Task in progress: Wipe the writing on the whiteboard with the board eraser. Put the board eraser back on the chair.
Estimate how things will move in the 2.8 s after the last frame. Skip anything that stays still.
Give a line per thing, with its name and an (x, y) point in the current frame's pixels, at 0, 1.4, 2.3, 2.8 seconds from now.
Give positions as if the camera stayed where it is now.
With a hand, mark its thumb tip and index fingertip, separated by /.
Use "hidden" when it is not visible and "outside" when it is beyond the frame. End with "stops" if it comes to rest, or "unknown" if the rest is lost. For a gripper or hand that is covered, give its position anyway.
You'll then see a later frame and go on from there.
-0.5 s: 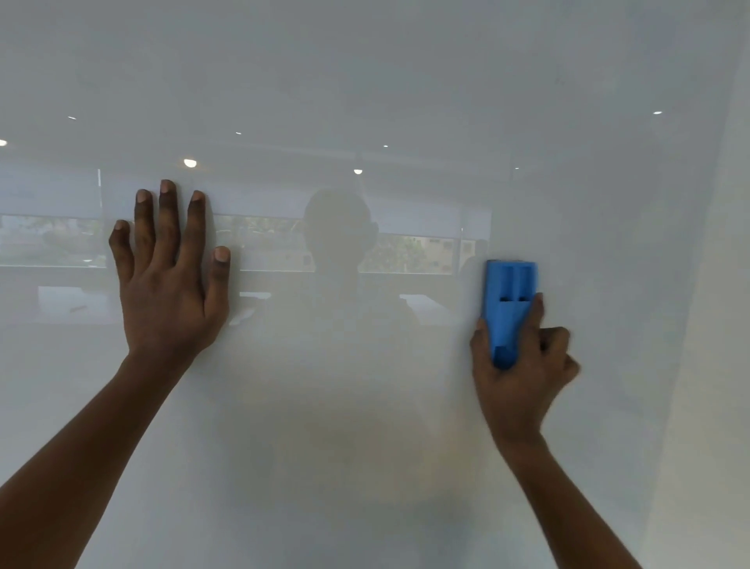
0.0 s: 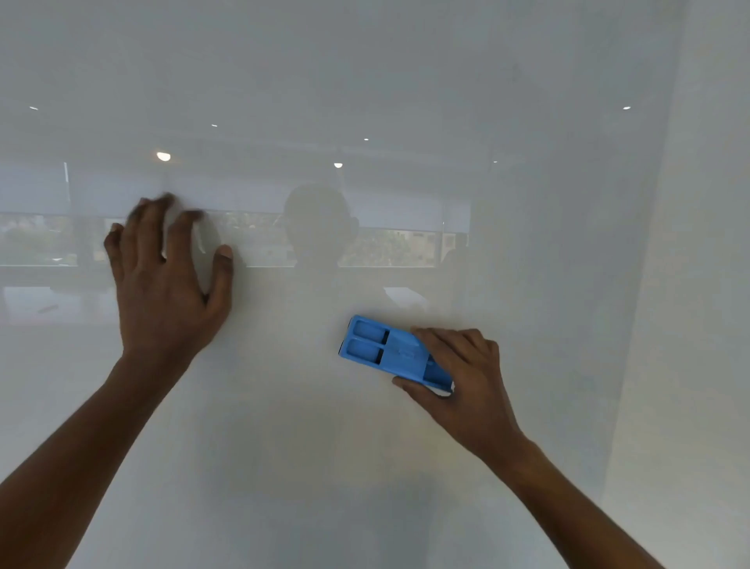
blue board eraser: (398, 353) (682, 455) outside outside
left hand: (217, 246)/(187, 215) (634, 465)/(612, 410) outside outside
right hand: (400, 376)/(417, 330) (738, 505)/outside outside outside

